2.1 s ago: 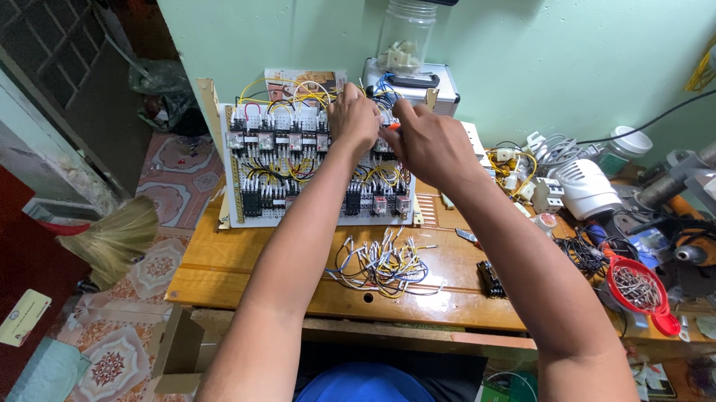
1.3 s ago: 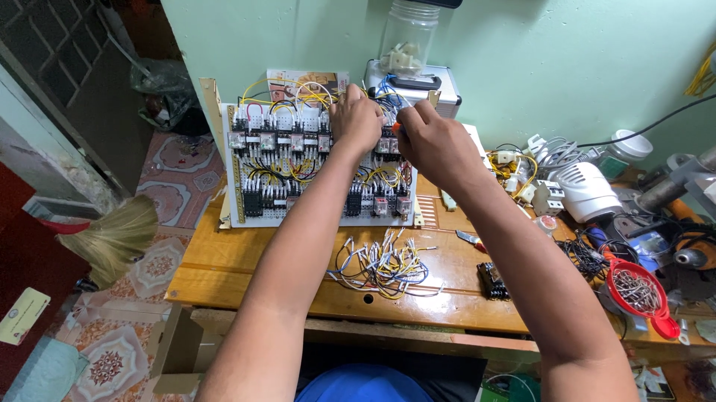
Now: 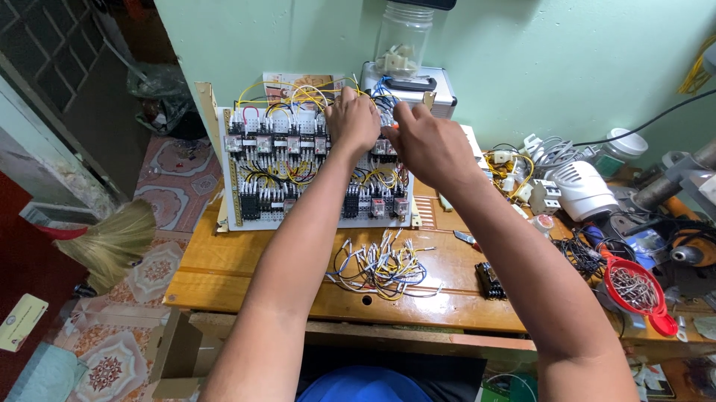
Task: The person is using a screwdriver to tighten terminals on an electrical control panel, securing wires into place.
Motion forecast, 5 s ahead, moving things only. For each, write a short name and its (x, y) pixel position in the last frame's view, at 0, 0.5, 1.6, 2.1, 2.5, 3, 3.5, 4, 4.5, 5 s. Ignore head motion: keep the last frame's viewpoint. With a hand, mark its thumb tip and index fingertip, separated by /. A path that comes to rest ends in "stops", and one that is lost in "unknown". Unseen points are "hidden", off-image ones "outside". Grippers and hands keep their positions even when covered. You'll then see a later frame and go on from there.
screwdriver with blue and orange handle: (394, 128) (390, 134) (390, 134) (396, 126) (436, 227) (441, 263) (437, 266) (438, 266) (437, 266) (449, 270)
left hand: (375, 112)/(372, 116) (378, 113)/(371, 115) (377, 116)/(373, 121) (380, 109)/(376, 115) (356, 93)/(369, 89) (341, 119)/(343, 110) (354, 114)/(350, 114) (360, 118)/(358, 119) (366, 117)/(369, 113) (371, 101)/(368, 101)
right hand: (401, 132)/(401, 123) (397, 136)/(396, 127) (400, 138)/(393, 125) (398, 129)/(400, 122) (445, 227)/(445, 220) (456, 254)/(455, 254) (452, 256)/(450, 257) (452, 256)/(450, 257) (450, 256)/(450, 256) (464, 263)/(464, 263)

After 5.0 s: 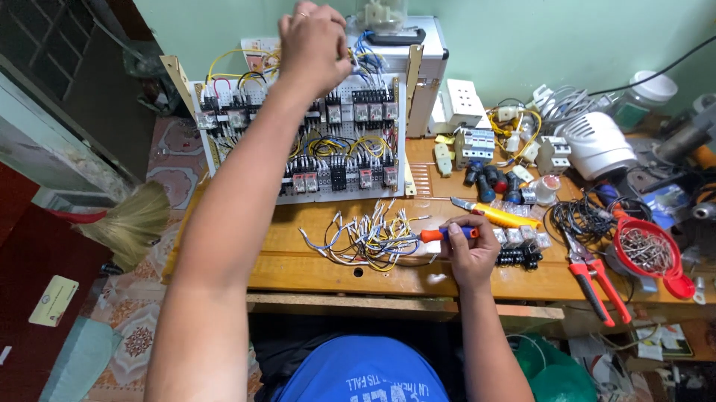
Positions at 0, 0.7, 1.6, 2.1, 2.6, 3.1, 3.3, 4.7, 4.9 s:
screwdriver with blue and orange handle: (437, 234) (442, 231) (436, 222) (362, 99) (337, 98) hidden hidden hidden hidden
left hand: (347, 57)/(343, 56) (371, 209)/(370, 200) (339, 75)/(331, 84) (343, 77)/(337, 79) (342, 76)/(338, 83) (332, 86)/(336, 89) (328, 85)/(333, 83) (329, 78)/(336, 69) (328, 76)/(335, 75)
right hand: (453, 226)/(453, 226) (459, 218)/(460, 221) (455, 217)/(457, 218) (363, 104)/(365, 96) (341, 114)/(335, 109) (331, 98)/(332, 86) (343, 108)/(330, 92) (334, 92)/(322, 72) (345, 96)/(323, 72)

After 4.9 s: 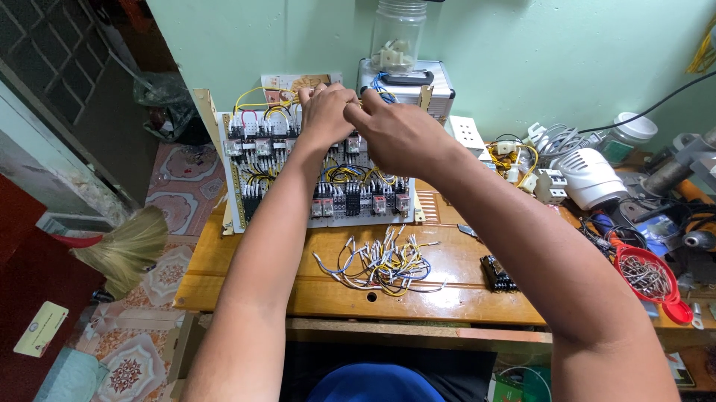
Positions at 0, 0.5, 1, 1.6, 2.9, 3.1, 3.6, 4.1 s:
right hand: (371, 132)/(352, 111) (365, 129)/(356, 115) (358, 122)/(353, 106) (358, 125)/(351, 112) (358, 140)/(347, 124) (353, 130)/(346, 106) (362, 136)/(342, 123) (354, 134)/(335, 121)

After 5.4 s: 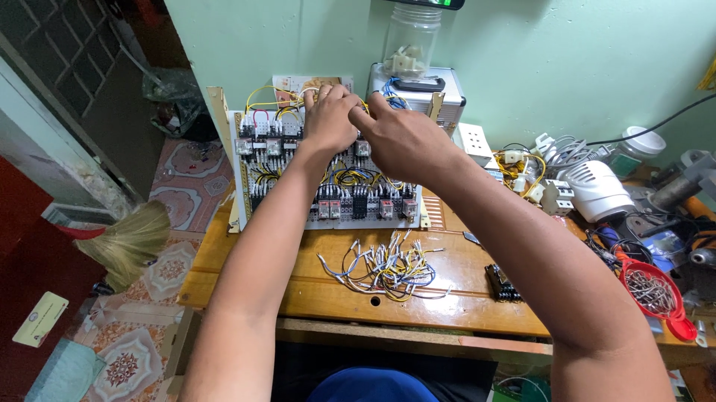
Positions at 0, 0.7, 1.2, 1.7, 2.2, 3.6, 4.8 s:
left hand: (350, 120)/(357, 112) (358, 102)/(351, 101) (357, 110)/(360, 108) (355, 112)/(361, 109) (357, 123)/(358, 110) (363, 100)/(346, 106) (347, 120)/(353, 113)
right hand: (371, 135)/(355, 111) (370, 139)/(352, 113) (366, 135)/(357, 119) (370, 135)/(360, 116) (364, 137)/(355, 126) (371, 143)/(355, 117) (371, 140)/(356, 123)

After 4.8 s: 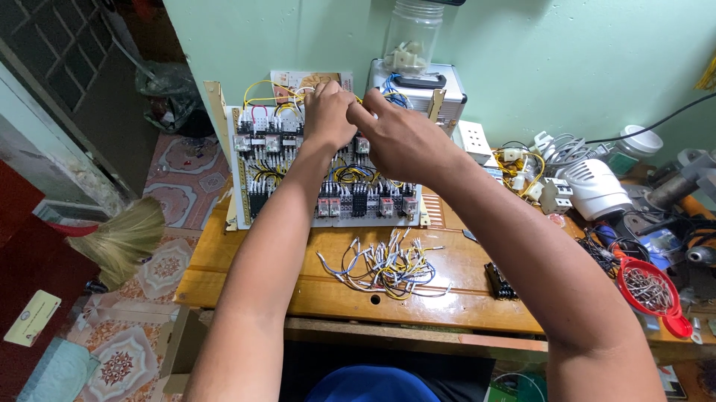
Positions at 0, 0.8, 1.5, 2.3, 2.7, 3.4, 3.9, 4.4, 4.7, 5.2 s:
right hand: (372, 137)/(358, 119) (368, 133)/(365, 121) (367, 133)/(361, 120) (360, 130)/(352, 117) (339, 149)/(349, 126) (362, 136)/(349, 123) (356, 133)/(356, 111) (359, 130)/(348, 101) (360, 133)/(350, 111) (369, 136)/(356, 118)

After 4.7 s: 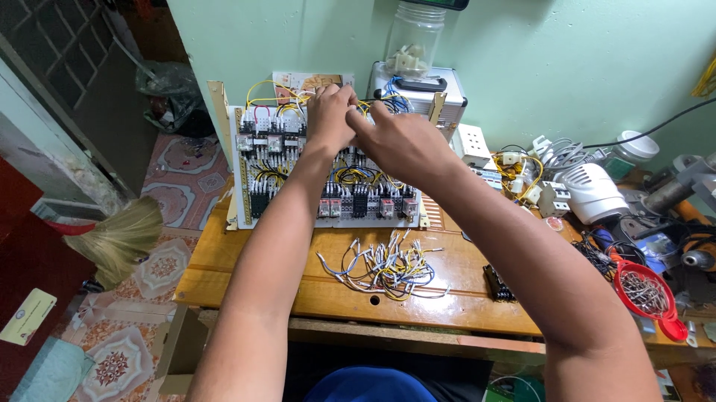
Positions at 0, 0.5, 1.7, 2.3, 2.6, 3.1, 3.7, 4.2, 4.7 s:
screwdriver with blue and orange handle: hidden hidden hidden (424, 236) (454, 297) (455, 305) stops
left hand: (353, 109)/(353, 109) (353, 107)/(353, 108) (354, 106)/(354, 107) (371, 103)/(358, 97) (360, 83)/(351, 81) (375, 86)/(345, 103) (360, 97)/(341, 103) (364, 86)/(353, 91) (393, 101)/(381, 103)
right hand: (364, 136)/(353, 114) (371, 138)/(359, 121) (371, 138)/(360, 122) (423, 240)/(428, 230) (464, 291)/(470, 285) (465, 296)/(468, 294) stops

